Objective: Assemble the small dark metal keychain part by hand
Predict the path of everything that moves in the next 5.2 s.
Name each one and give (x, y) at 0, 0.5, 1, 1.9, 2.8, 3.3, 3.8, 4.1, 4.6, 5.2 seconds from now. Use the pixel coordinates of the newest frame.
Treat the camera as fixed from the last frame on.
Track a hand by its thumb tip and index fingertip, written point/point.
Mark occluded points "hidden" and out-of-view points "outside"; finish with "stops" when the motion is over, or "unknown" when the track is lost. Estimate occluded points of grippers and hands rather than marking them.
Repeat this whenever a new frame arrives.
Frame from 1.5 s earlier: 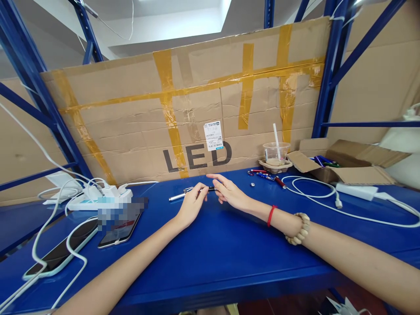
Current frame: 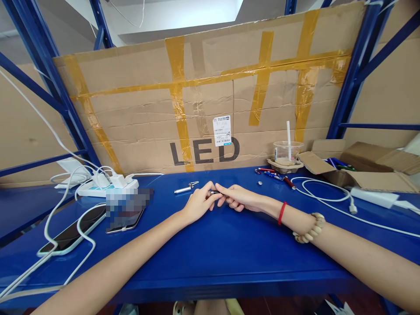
left hand: (221, 193)/(216, 196) (224, 196)/(217, 198) (223, 195)/(217, 196) (215, 183)/(221, 190) (200, 175)/(208, 179) (204, 177)/(212, 183) stops
right hand: (216, 184)/(221, 205) (215, 185)/(229, 198) (214, 185)/(229, 199) (213, 188)/(227, 199) (215, 187)/(230, 195) stops

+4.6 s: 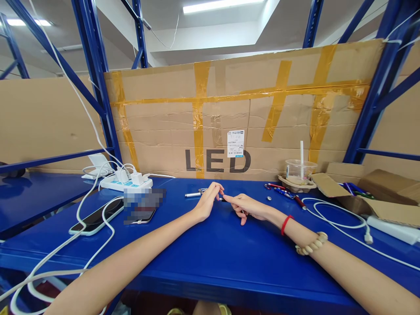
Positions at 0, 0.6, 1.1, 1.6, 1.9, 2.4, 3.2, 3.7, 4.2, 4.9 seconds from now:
left hand: (217, 185)/(224, 191) (217, 184)/(224, 191) (222, 188)/(225, 194) (215, 184)/(221, 191) (215, 185)/(222, 192) (215, 185)/(222, 192) (216, 185)/(223, 192) (215, 184)/(222, 191) (204, 179)/(215, 187) (219, 187)/(221, 194)

